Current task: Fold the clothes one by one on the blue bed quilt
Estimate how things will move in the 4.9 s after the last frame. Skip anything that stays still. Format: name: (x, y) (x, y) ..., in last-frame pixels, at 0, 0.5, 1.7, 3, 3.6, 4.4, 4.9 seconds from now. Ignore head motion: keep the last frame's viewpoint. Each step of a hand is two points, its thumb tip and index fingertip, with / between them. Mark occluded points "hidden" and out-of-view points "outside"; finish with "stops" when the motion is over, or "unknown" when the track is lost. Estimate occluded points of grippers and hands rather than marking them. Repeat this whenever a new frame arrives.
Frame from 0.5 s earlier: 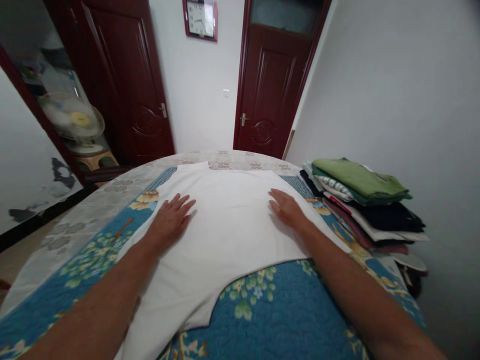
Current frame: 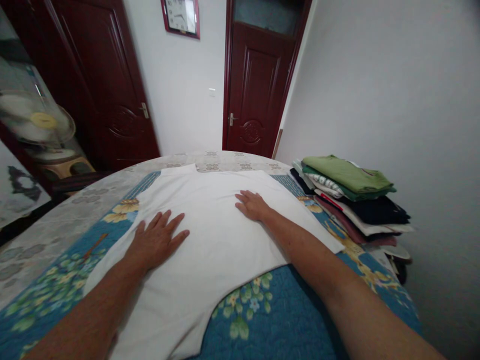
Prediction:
white T-shirt: (217, 222) (217, 222) (217, 222) (235, 236) (235, 235) (240, 233) (243, 233)
left hand: (184, 231)/(182, 215) (185, 232)/(176, 215) (172, 252)/(170, 229) (104, 286)/(119, 277) (105, 274)/(116, 280) (125, 313)/(128, 284) (111, 305)/(131, 278)
right hand: (237, 204)/(236, 195) (263, 185)/(266, 182) (304, 229)/(303, 219) (320, 242)/(313, 238) (318, 245)/(312, 239) (325, 249)/(318, 242) (337, 241)/(329, 233)

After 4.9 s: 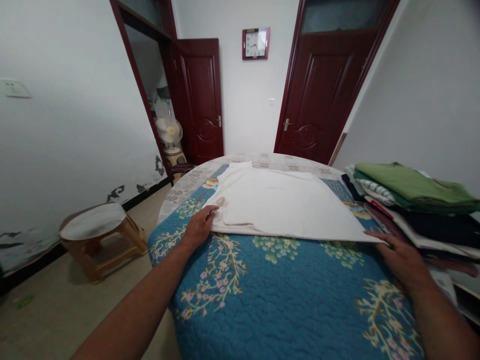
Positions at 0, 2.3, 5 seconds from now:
white T-shirt: (281, 202) (270, 198) (264, 199)
left hand: (214, 214)/(219, 209) (206, 209)/(206, 207) (220, 199)/(221, 195)
right hand: (374, 240)/(369, 233) (345, 213)/(348, 216) (363, 212)/(357, 209)

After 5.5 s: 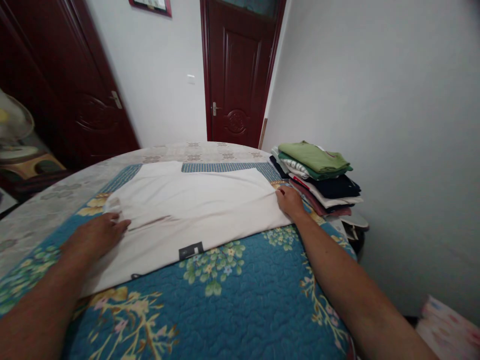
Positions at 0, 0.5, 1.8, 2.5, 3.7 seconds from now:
right hand: (278, 191)/(276, 192) (300, 192)/(293, 190) (306, 208)/(307, 206) (308, 209)/(303, 208) (288, 202)/(288, 202)

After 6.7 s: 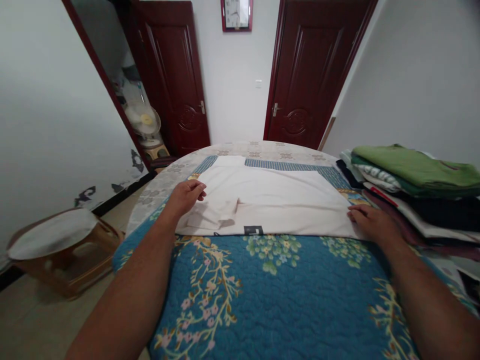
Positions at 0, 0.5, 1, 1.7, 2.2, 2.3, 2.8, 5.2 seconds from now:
white T-shirt: (259, 198) (259, 197) (264, 197) (265, 199) (265, 200) (264, 199) (265, 199) (251, 189)
left hand: (205, 186)/(205, 192) (197, 198)/(191, 194) (201, 200)/(206, 193) (204, 199)/(202, 190) (206, 207)/(201, 193) (207, 209)/(201, 194) (197, 200)/(190, 191) unknown
right hand: (352, 212)/(348, 211) (328, 207)/(322, 202) (233, 201)/(232, 197) (239, 207)/(235, 194) (238, 212)/(233, 199) (239, 212)/(233, 200) (236, 213)/(236, 205) (386, 229)/(378, 225)

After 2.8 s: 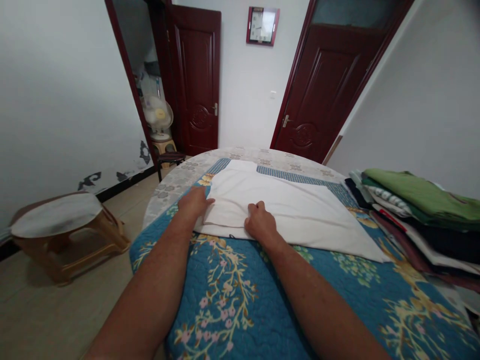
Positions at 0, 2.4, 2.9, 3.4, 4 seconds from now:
white T-shirt: (276, 207) (263, 196) (264, 197) (271, 207) (275, 207)
right hand: (251, 217)/(251, 210) (396, 252)/(387, 247) (401, 258)/(388, 253) (366, 258)/(364, 252) (346, 259)/(341, 247)

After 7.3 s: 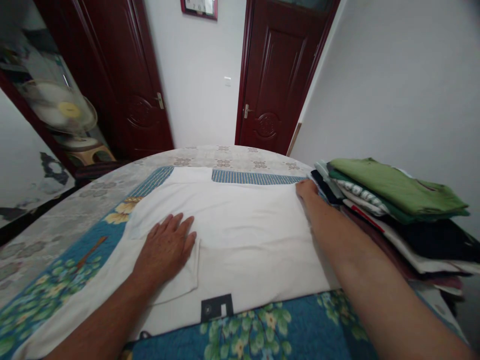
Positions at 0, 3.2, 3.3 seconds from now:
white T-shirt: (221, 235) (224, 249) (225, 247)
left hand: (192, 235)/(191, 219) (158, 210)/(156, 204) (155, 226)/(158, 216)
right hand: (293, 185)/(297, 183) (318, 210)/(315, 208) (318, 217)/(315, 214)

